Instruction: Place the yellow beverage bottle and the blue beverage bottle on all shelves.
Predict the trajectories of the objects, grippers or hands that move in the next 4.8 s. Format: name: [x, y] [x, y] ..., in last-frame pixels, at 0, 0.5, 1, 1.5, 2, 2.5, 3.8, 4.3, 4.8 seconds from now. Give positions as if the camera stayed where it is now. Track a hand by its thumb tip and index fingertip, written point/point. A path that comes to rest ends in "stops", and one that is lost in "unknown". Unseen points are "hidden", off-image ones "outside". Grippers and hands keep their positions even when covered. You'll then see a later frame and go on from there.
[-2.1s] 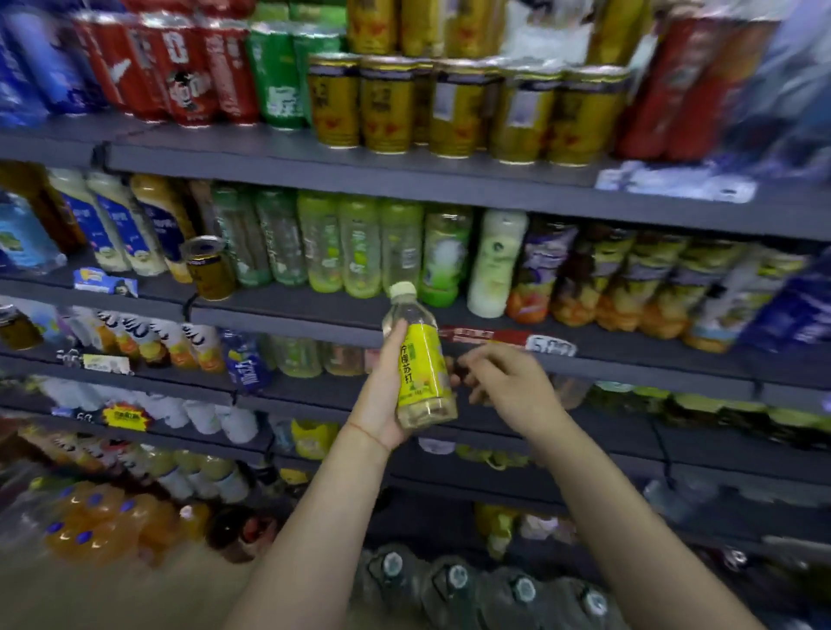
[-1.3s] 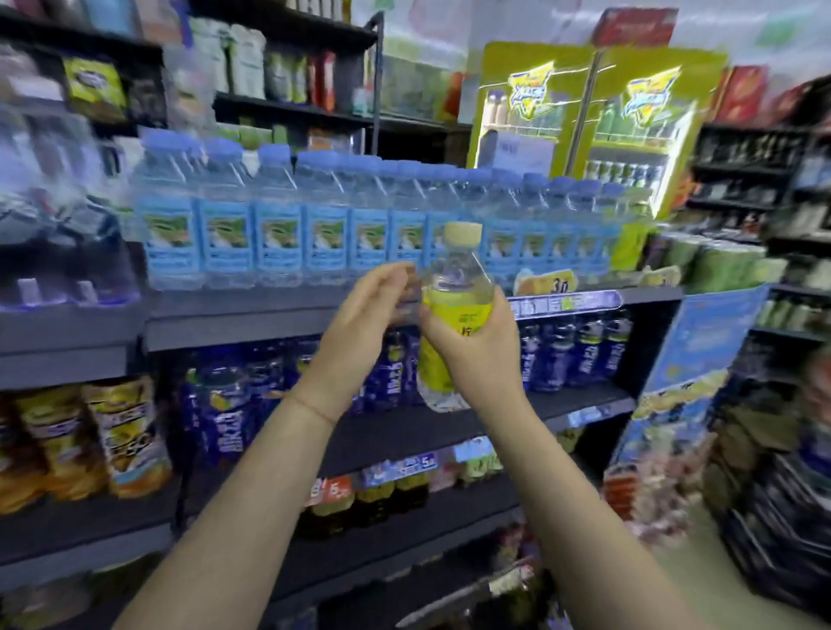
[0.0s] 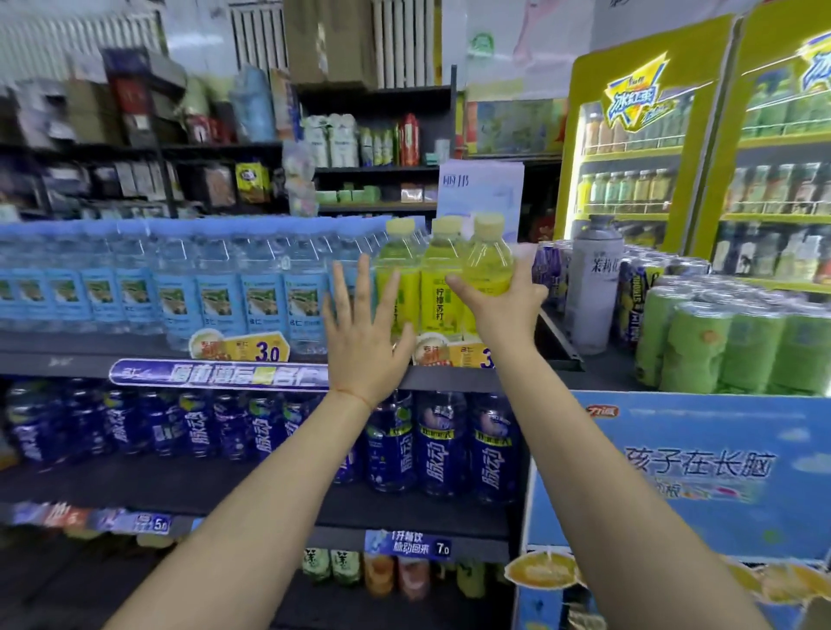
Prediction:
yellow-label soda bottle: [486, 275] [486, 277] [382, 297] hidden hidden hidden hidden hidden hidden
dark blue drink bottle: outside outside outside outside outside outside outside outside [89, 425]
left hand: [407, 324]/[390, 273] [406, 323]/[390, 273] [108, 436]/[116, 447] outside outside outside outside outside [49, 423]/[37, 396]
right hand: [450, 272]/[512, 248] [462, 296]/[509, 265] [166, 440]/[160, 456] outside outside outside outside outside [26, 453]/[76, 428]

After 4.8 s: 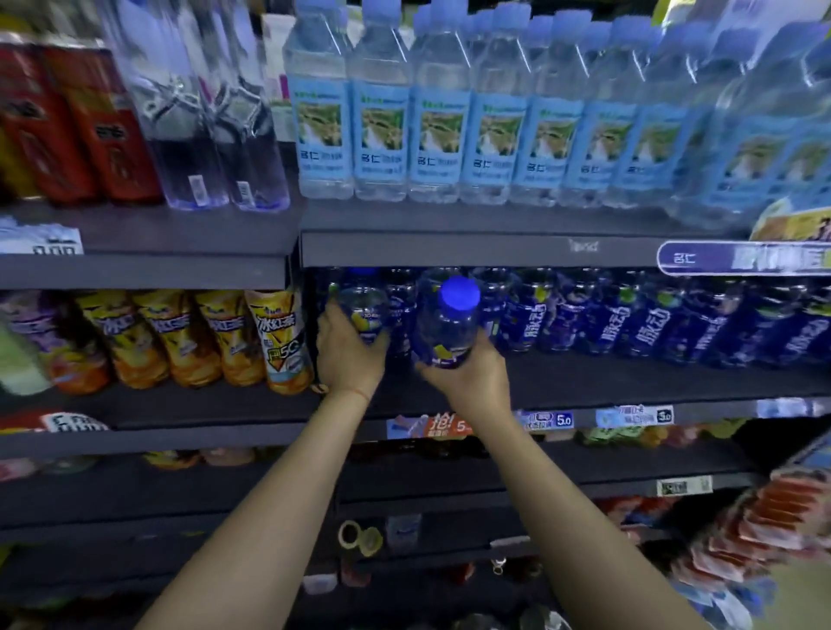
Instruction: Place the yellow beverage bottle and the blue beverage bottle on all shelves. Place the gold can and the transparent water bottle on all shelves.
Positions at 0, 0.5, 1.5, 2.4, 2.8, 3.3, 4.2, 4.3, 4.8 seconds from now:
dark blue drink bottle: [447, 327] [416, 321] hidden hidden hidden hidden hidden hidden hidden
left hand: [387, 328]/[339, 295] [388, 327]/[338, 299] outside outside outside outside outside outside outside
right hand: [416, 365]/[449, 332] [408, 360]/[446, 326] outside outside outside outside outside outside outside

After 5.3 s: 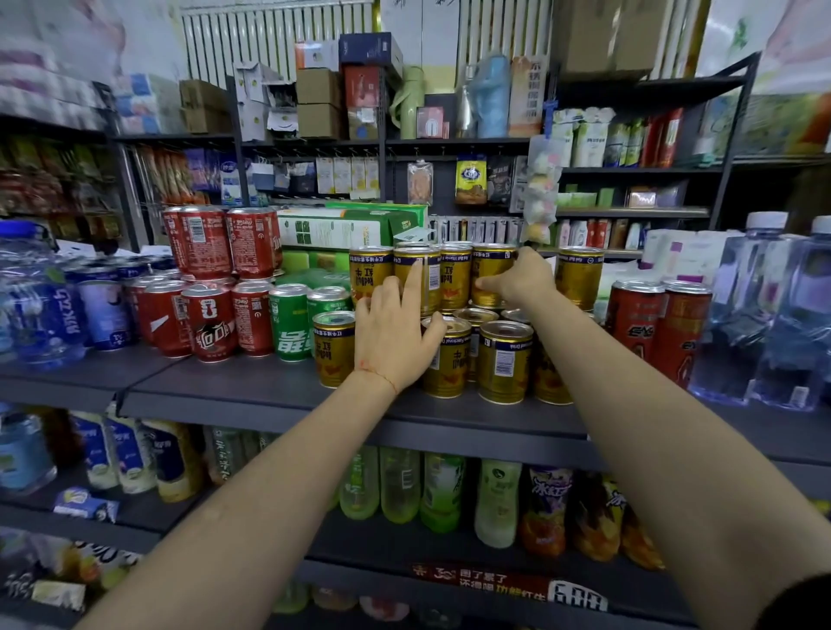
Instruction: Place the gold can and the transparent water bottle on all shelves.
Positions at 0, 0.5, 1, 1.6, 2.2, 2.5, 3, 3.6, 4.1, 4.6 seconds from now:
gold can: [492, 274] [493, 274] [455, 276] hidden hidden hidden hidden [563, 355] hidden hidden
clear water bottle with light blue label: [18, 448] [18, 448] [18, 448] [18, 448] [14, 442] outside [60, 558] [802, 534] outside outside
left hand: [435, 309]/[412, 261] [435, 310]/[412, 263] [400, 316]/[394, 285] [62, 514]/[61, 531] outside outside [55, 524]/[107, 523] [796, 551]/[743, 462] outside outside
right hand: [475, 278]/[516, 258] [479, 280]/[519, 255] [449, 257]/[455, 245] [74, 517]/[66, 529] outside/[18, 438] outside [119, 556]/[114, 566] [716, 566]/[762, 519] outside outside

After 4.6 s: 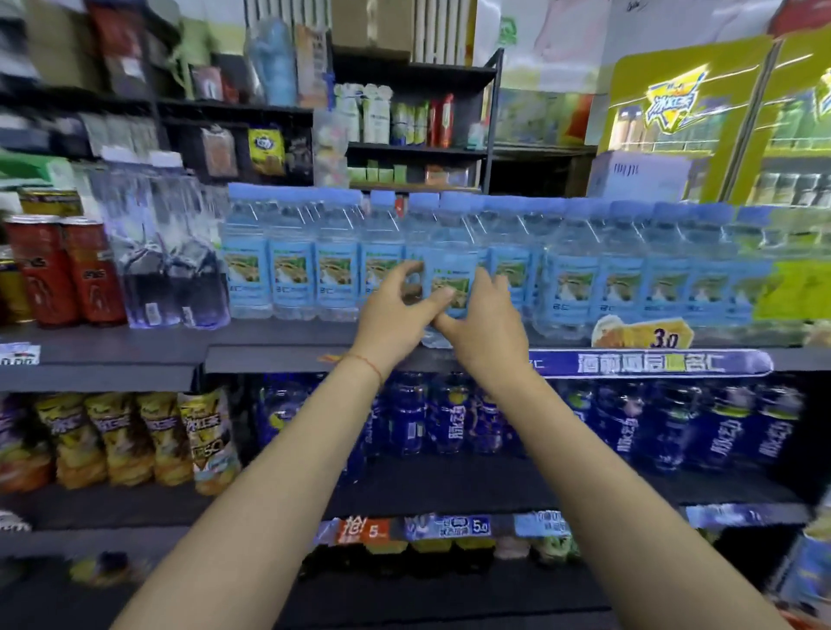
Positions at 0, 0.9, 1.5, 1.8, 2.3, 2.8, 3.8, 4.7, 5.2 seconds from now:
clear water bottle with light blue label: [453, 266] [485, 261] hidden hidden hidden hidden hidden hidden hidden
clear water bottle with light blue label: outside outside outside outside outside outside outside [247, 283] [459, 265]
left hand: [453, 286]/[427, 263] [426, 315]/[434, 311] outside outside outside outside outside [222, 303]/[226, 260] [465, 286]/[435, 272]
right hand: [431, 302]/[473, 266] [449, 335]/[453, 332] outside outside outside outside outside [204, 325]/[252, 280] [451, 301]/[488, 264]

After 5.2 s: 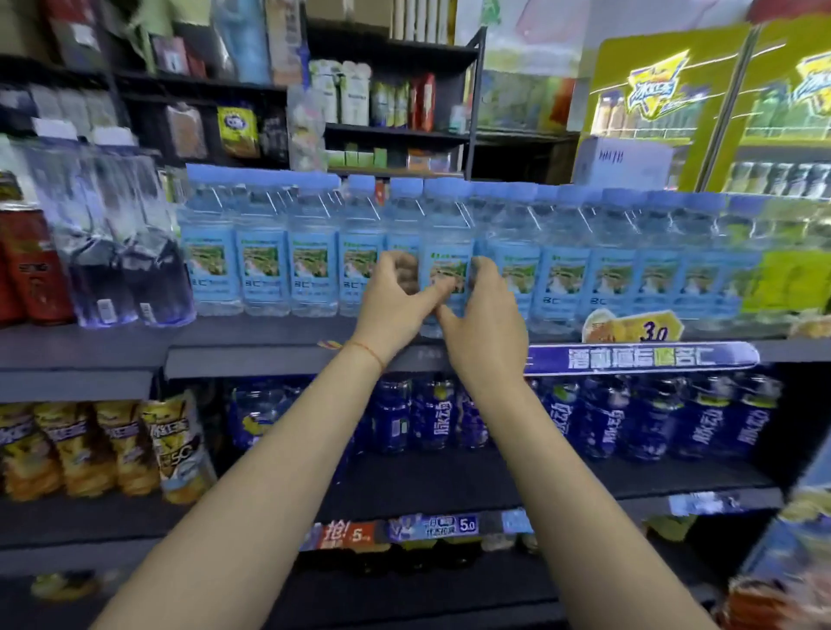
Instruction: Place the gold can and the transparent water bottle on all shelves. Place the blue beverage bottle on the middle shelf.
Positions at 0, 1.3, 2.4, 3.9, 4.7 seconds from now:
dark blue drink bottle: outside outside outside outside [214, 510]
left hand: [452, 279]/[420, 263] outside outside outside [194, 494]/[216, 457]
right hand: [437, 295]/[476, 255] outside outside outside [201, 526]/[260, 490]

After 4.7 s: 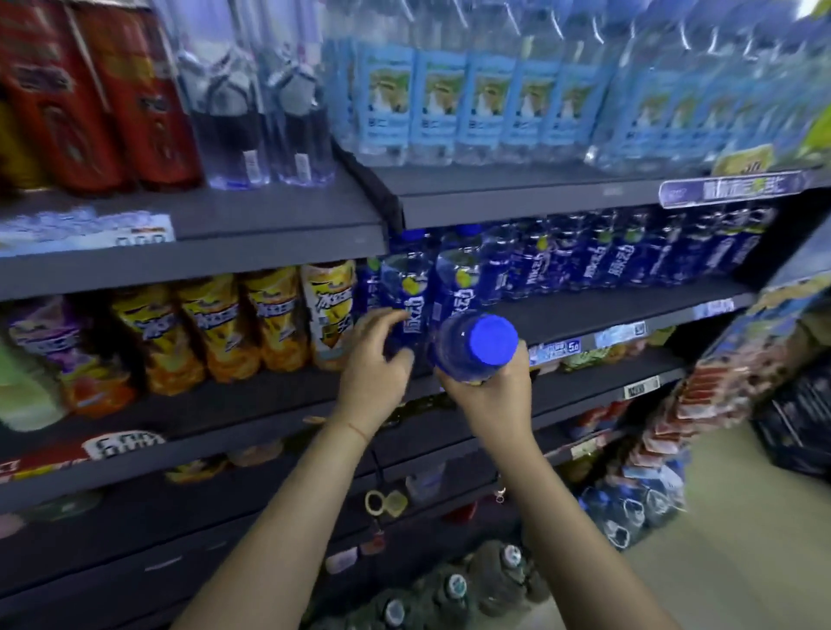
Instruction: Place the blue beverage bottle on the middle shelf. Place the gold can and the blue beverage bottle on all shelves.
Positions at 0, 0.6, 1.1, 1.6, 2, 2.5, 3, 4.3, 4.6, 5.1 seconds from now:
dark blue drink bottle: [471, 346] [523, 265] [525, 265] [552, 291] hidden hidden hidden hidden hidden hidden
left hand: [403, 346]/[412, 313] [461, 320]/[464, 267] [467, 326]/[462, 268] [324, 490]/[316, 466] outside unknown
right hand: [432, 367]/[474, 331] [493, 299]/[511, 267] [499, 315]/[508, 280] [405, 420]/[404, 416] outside outside unknown

